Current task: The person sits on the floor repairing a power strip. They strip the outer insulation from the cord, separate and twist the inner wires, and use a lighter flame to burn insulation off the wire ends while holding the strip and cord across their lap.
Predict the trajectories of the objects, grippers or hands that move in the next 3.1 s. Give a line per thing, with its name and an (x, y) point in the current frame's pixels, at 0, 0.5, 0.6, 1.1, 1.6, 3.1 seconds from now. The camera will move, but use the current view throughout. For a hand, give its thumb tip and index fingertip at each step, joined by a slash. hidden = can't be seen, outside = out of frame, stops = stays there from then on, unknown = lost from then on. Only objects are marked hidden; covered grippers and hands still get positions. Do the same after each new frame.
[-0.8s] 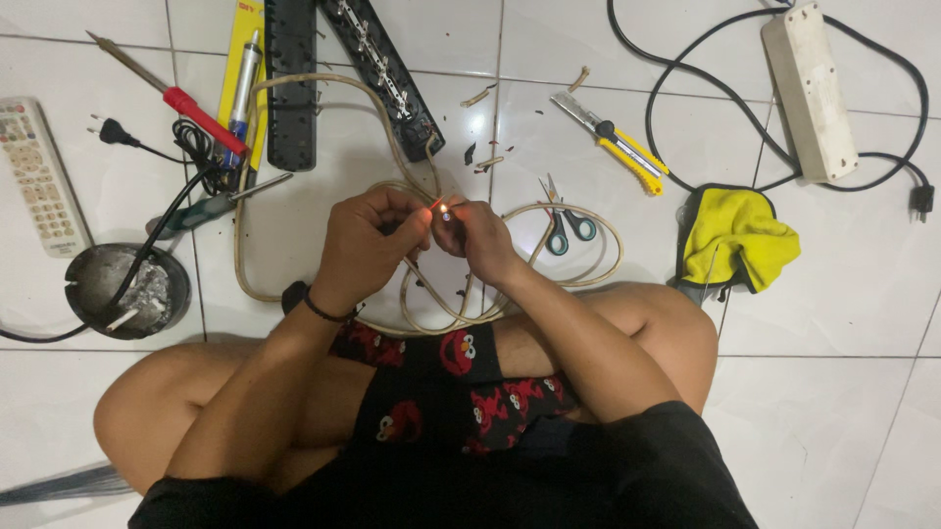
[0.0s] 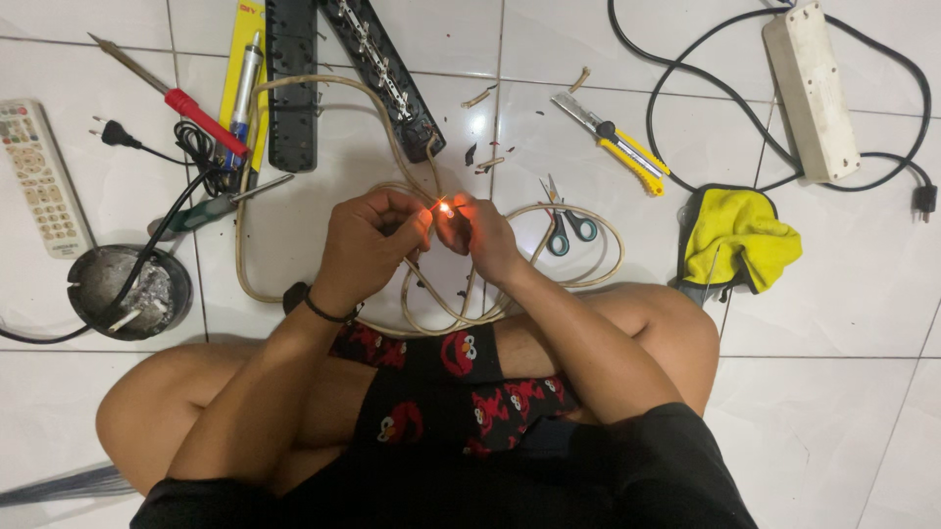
small dark lighter: (454, 225) (480, 193) (477, 196) (476, 193) (473, 191) (512, 159)
left hand: (435, 205)/(435, 207) (432, 204)/(429, 207) (436, 204)/(431, 206) (441, 212)/(437, 213) (431, 200)/(429, 203) (409, 182)/(412, 186)
right hand: (454, 170)/(429, 215) (444, 205)/(452, 157) (435, 208)/(449, 161) (440, 208)/(451, 164) (440, 211)/(449, 149) (462, 172)/(483, 147)

